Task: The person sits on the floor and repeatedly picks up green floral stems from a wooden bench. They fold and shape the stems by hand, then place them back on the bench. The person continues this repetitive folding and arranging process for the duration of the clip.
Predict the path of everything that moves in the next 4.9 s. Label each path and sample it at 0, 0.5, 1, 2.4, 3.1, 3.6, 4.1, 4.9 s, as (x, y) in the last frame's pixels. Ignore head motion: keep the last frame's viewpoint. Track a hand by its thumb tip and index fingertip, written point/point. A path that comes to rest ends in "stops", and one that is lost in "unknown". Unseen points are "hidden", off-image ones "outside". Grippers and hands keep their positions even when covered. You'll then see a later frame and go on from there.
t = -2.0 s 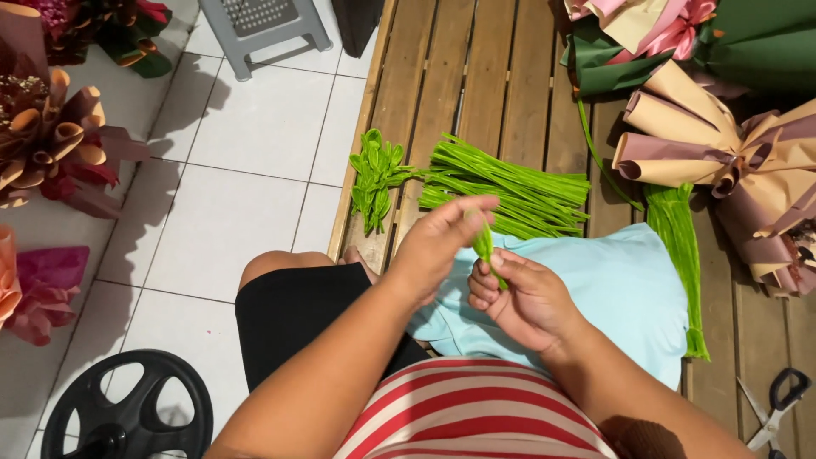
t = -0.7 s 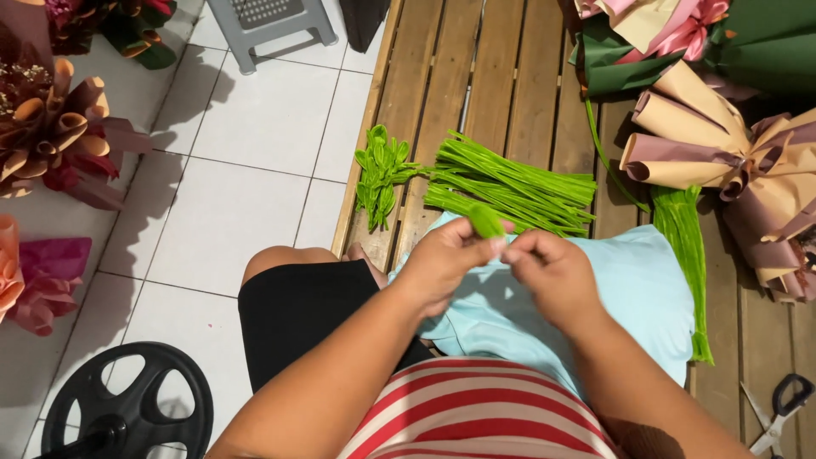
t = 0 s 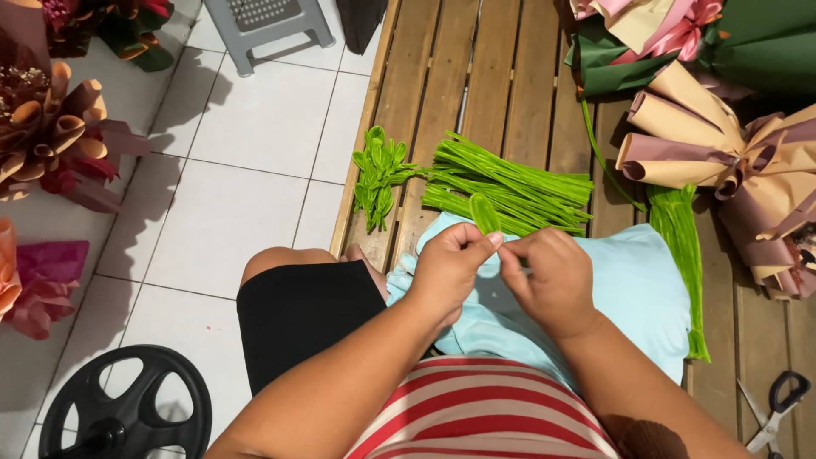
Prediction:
green pipe-cleaner leaf: (487, 221) (488, 219) (506, 217) (535, 228) (528, 230) (455, 185) hidden hidden
left hand: (498, 236)/(487, 251) (498, 236)/(487, 250) (499, 240)/(502, 261) (501, 262)/(508, 262) (493, 274)/(494, 278) (437, 229)/(447, 229) (361, 165)/(343, 162) (332, 207)/(328, 199)
right hand: (496, 253)/(506, 252) (496, 261)/(499, 265) (511, 255)/(507, 269) (521, 226)/(506, 226) (531, 213)/(523, 215) (517, 217)/(509, 201) (483, 243)/(481, 231) (501, 221)/(501, 216)

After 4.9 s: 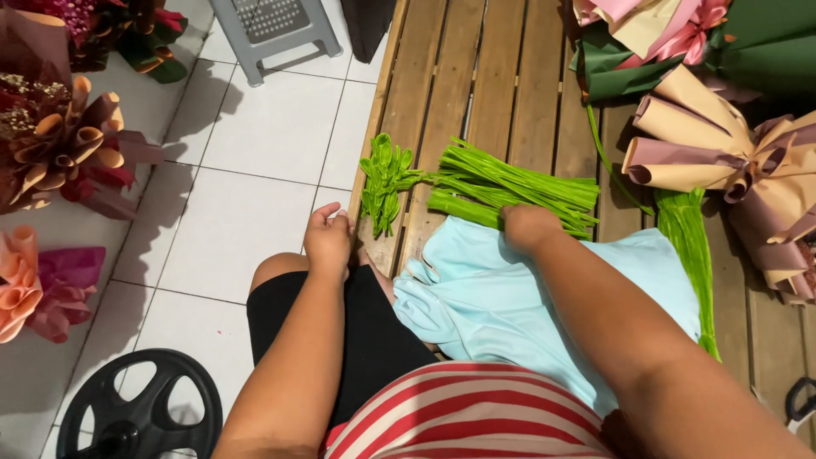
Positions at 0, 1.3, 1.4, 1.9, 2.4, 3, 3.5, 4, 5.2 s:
green pipe-cleaner stem: hidden hidden hidden hidden hidden hidden (598, 200) (515, 186) (449, 176)
left hand: (341, 213)/(337, 205) (347, 218)/(346, 211) (346, 218)/(346, 211) (349, 218)/(349, 211) (351, 219)/(351, 212) (459, 233)/(471, 204) (466, 224)/(461, 199) (443, 182)/(456, 187) (446, 170)/(463, 150)
right hand: (508, 227)/(508, 221) (511, 219)/(514, 215) (508, 218)/(516, 211) (516, 210)/(521, 204) (514, 220)/(508, 222) (493, 205)/(488, 195) (542, 201)/(539, 193) (534, 190)/(535, 183) (488, 236)/(481, 230)

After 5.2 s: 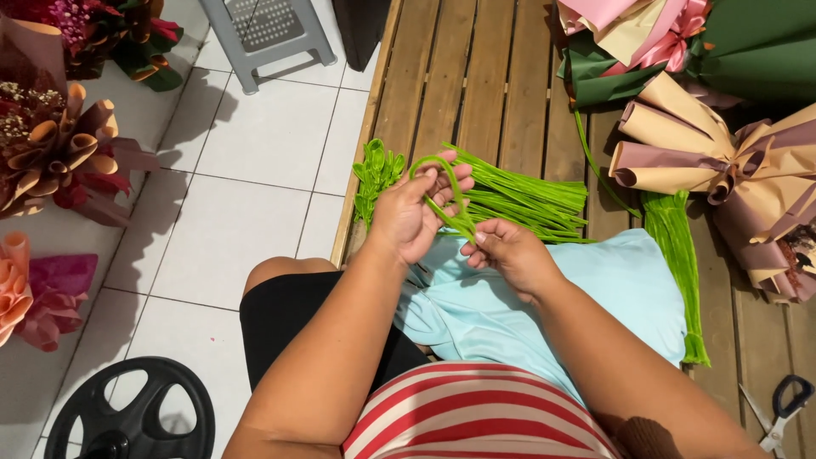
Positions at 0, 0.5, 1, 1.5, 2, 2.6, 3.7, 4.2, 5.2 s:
green pipe-cleaner stem: (437, 179) (438, 179) (442, 181) (444, 171) (431, 172) (446, 169) (452, 200) (443, 199) (441, 214)
left hand: (434, 173)/(450, 153) (429, 179)/(445, 165) (473, 228)/(470, 224) (475, 224)/(470, 221) (473, 222)/(465, 226) (479, 230)/(472, 229) (441, 178)/(453, 186) (411, 152)/(425, 162) (409, 191)/(405, 177)
right hand: (477, 237)/(470, 232) (481, 233)/(479, 232) (484, 227)/(483, 228) (479, 232)/(479, 234) (471, 244)/(478, 232) (477, 244)/(479, 246) (485, 248)/(482, 254) (483, 250)/(481, 257) (478, 247)/(481, 227)

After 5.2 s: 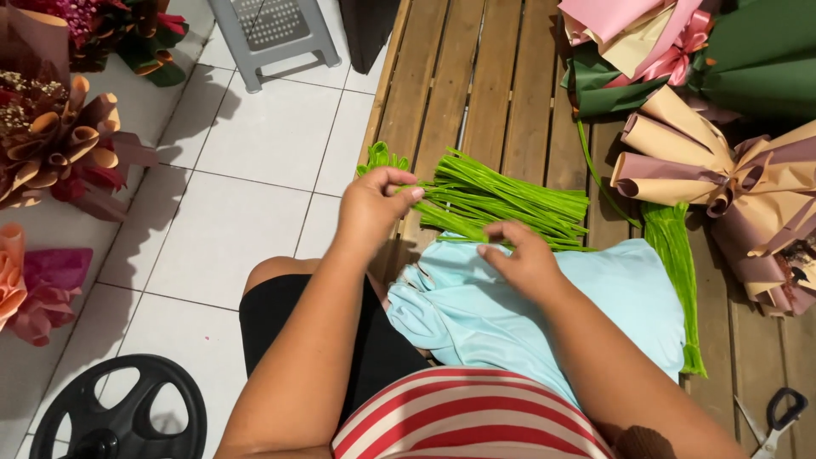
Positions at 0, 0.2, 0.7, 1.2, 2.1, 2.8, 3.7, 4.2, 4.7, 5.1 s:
green pipe-cleaner stem: (446, 218) (467, 222) (476, 231) (473, 235) (474, 235) (469, 238) (478, 241) (478, 241) (489, 251) (495, 251)
left hand: (415, 195)/(412, 181) (462, 223)/(456, 211) (466, 226)/(466, 216) (463, 232)/(464, 228) (459, 218)/(465, 227) (443, 199)/(484, 236) (479, 238)/(479, 237) (472, 240)/(472, 239) (480, 237)/(481, 233) (485, 242)/(487, 242)
right hand: (481, 252)/(485, 232) (467, 250)/(472, 212) (489, 235)/(485, 235) (483, 238)/(479, 238) (492, 235)/(489, 236) (489, 236)/(492, 236) (487, 246)/(488, 238) (486, 248)/(488, 242) (490, 240)/(487, 225) (493, 242)/(497, 236)

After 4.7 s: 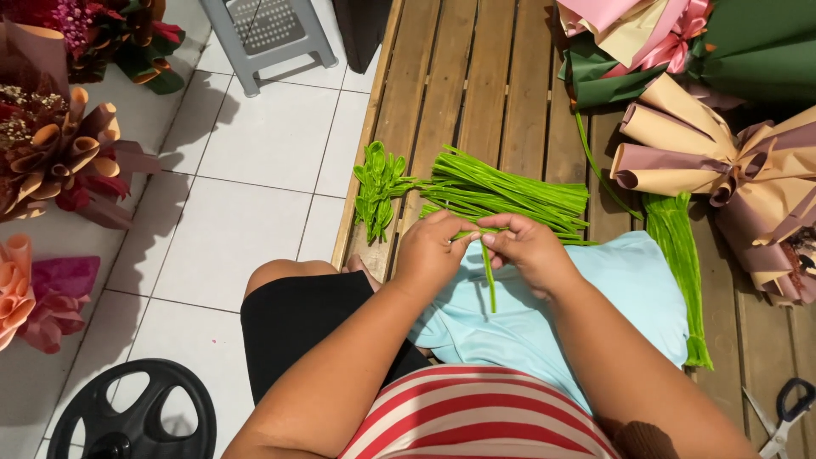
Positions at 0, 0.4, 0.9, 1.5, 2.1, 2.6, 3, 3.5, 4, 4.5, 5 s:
green pipe-cleaner stem: (485, 249) (491, 249) (492, 244) (489, 255) (497, 246) (498, 241) (497, 238) (505, 242) (507, 226) stops
left hand: (475, 235)/(476, 231) (479, 239)/(481, 239) (483, 238)/(487, 237) (470, 237)/(473, 240) (489, 242)/(489, 241) (478, 244)/(478, 245) (475, 229)/(476, 225) (491, 248)/(491, 245) (476, 244)/(480, 246) (484, 249)/(483, 253) (479, 239)/(476, 246)
right hand: (486, 237)/(482, 223) (489, 239)/(493, 233) (492, 243)/(491, 243) (482, 243)/(480, 240) (497, 246)/(494, 238) (490, 252)/(490, 244) (510, 228)/(513, 225) (499, 250)/(502, 247) stops

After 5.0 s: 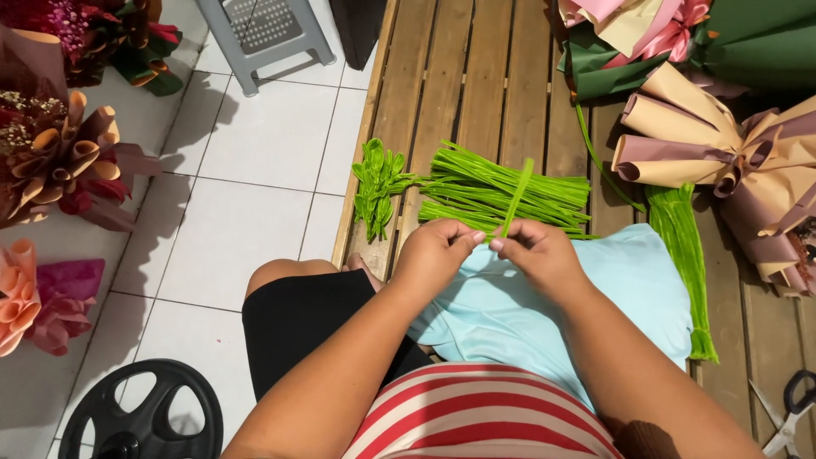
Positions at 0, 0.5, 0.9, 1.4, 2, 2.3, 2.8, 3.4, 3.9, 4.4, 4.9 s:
green pipe-cleaner stem: (510, 217) (509, 232) (522, 218) (516, 227) (484, 230) (468, 224) (458, 207) (459, 206) (475, 225) (476, 240) (478, 229)
left hand: (478, 234)/(475, 242) (470, 227)/(471, 250) (462, 229)/(464, 253) (464, 231)/(471, 243) (474, 255)/(477, 252) (479, 255)/(475, 250) (475, 212)/(473, 220) (471, 204)/(471, 213) (461, 222)/(462, 216) (477, 232)/(470, 224) (482, 224)/(481, 220)
right hand: (497, 243)/(497, 243) (490, 248)/(490, 244) (502, 239)/(503, 238) (494, 242)/(496, 236) (486, 255)/(487, 250) (492, 251)/(492, 244) (482, 236)/(482, 241) (474, 236)/(466, 245) (486, 240)/(478, 252) stops

